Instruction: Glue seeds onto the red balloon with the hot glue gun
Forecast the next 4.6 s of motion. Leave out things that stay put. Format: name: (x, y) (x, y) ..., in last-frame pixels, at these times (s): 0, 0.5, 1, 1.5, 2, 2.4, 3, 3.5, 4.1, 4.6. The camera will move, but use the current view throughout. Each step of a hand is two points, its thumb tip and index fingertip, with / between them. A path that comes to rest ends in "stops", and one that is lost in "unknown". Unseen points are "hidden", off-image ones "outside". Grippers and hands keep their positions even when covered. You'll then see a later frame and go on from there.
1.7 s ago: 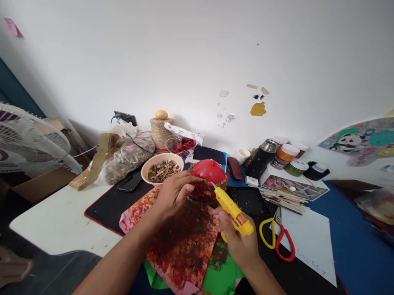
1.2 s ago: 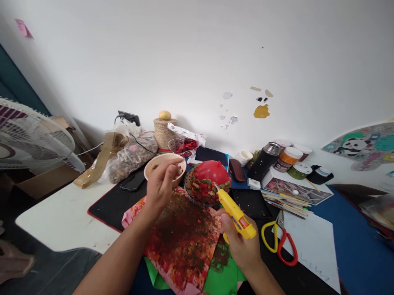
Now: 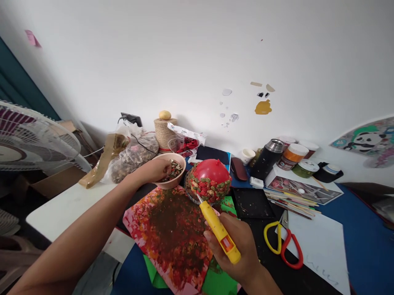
yellow hot glue gun: (218, 230) (216, 229) (215, 229) (228, 218) (249, 206) (252, 204) (246, 204) (244, 208) (236, 213) (238, 212)
small green painted seed: hidden hidden hidden (187, 176) (227, 201) (232, 204) (222, 198) (215, 187) (206, 180) (204, 175)
right hand: (207, 229)/(207, 232) (205, 228)/(207, 233) (204, 229)/(206, 232) (215, 219)/(211, 221) (231, 203)/(227, 207) (235, 200)/(229, 205) (234, 203)/(224, 211) (234, 209)/(219, 212) (225, 214)/(216, 225) (226, 212)/(215, 219)

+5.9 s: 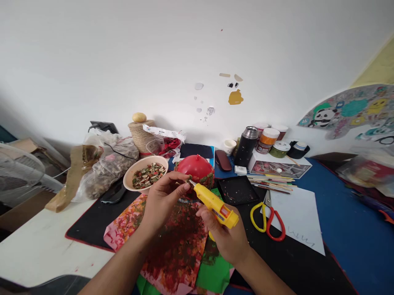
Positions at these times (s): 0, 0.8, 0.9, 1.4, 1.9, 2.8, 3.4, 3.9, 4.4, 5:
left hand: (190, 184)/(188, 178) (193, 186)/(189, 180) (192, 185)/(189, 180) (190, 184)/(187, 180) (189, 183)/(185, 178) (185, 181)/(182, 176) (184, 181)/(180, 175) (186, 181)/(182, 176) (185, 180)/(180, 176) (184, 181)/(178, 176)
right hand: (202, 210)/(197, 219) (203, 208)/(204, 225) (203, 207)/(204, 225) (202, 207)/(203, 224) (201, 208)/(203, 226) stops

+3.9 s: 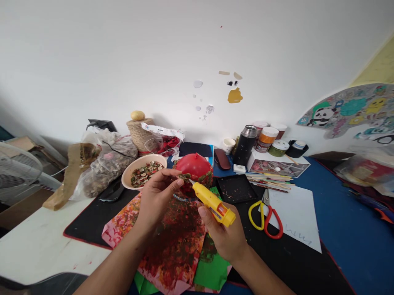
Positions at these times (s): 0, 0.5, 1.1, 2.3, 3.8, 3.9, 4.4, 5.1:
yellow hot glue gun: (213, 204) (213, 204) (212, 204) (231, 193) (227, 198) stops
small green painted seed: (184, 176) (184, 176) (183, 176) (143, 160) (175, 166) (175, 166) (194, 175) hidden
left hand: (184, 180)/(180, 175) (183, 179)/(178, 174) (182, 179)/(177, 175) (144, 161)/(138, 159) (175, 167)/(174, 165) (175, 168)/(174, 165) (191, 175)/(194, 173) (202, 172)/(206, 174)
right hand: (199, 206)/(205, 224) (199, 206)/(205, 224) (198, 206)/(204, 225) (218, 193)/(210, 207) (213, 200)/(204, 209) stops

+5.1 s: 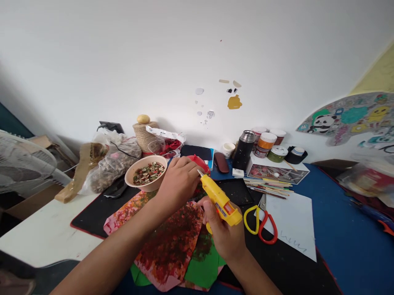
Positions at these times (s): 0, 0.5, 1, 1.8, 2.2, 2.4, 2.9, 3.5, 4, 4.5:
yellow hot glue gun: (220, 200) (219, 201) (214, 203) (211, 206) (210, 205) (210, 206) (209, 208) (208, 208) (205, 210) (211, 204)
left hand: (198, 174)/(202, 176) (197, 172)/(203, 175) (195, 173)/(201, 174) (191, 173)/(198, 174) (188, 172)/(192, 174) (190, 171)/(191, 175) (188, 173)/(191, 176) (187, 171)/(188, 177) stops
right hand: (205, 199)/(199, 207) (203, 201)/(198, 209) (200, 204)/(195, 211) (198, 207)/(193, 212) (196, 207)/(193, 213) (195, 208)/(193, 214) (194, 209)/(191, 213) (194, 209)/(191, 215) (191, 211)/(189, 218) (198, 205)/(194, 213)

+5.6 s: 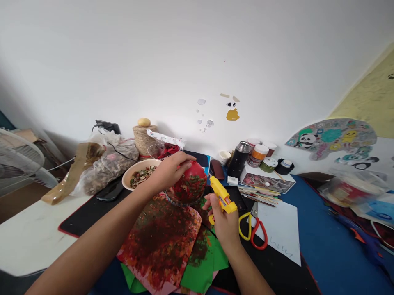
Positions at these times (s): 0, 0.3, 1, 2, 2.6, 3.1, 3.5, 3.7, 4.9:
yellow hot glue gun: (222, 195) (221, 197) (218, 199) (215, 204) (212, 208) (209, 211) (205, 212) (204, 212) (202, 214)
left hand: (190, 163)/(196, 160) (192, 161)/(191, 158) (188, 160)/(191, 160) (176, 174)/(179, 161) (181, 179)/(184, 165) (181, 179)/(184, 165) (179, 177)/(185, 165) (180, 177)/(184, 166) (146, 169)/(147, 171)
right hand: (211, 194)/(205, 199) (211, 195)/(203, 200) (206, 199)/(201, 203) (201, 205)/(197, 208) (198, 208)/(194, 211) (195, 213)/(191, 212) (191, 215)/(188, 214) stops

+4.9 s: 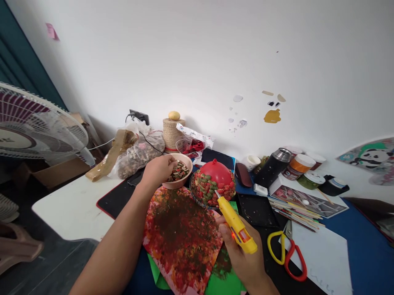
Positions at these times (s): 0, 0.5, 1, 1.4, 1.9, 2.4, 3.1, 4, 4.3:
yellow hot glue gun: (236, 225) (230, 228) (220, 234) (222, 232) (221, 231) (221, 229) (218, 231) stops
right hand: (221, 224)/(216, 223) (217, 227)/(214, 228) (207, 234)/(207, 236) (209, 232)/(208, 233) (209, 231)/(207, 230) (209, 230)/(207, 231) (208, 232)/(207, 232) (205, 233)/(210, 240) (207, 233)/(207, 237)

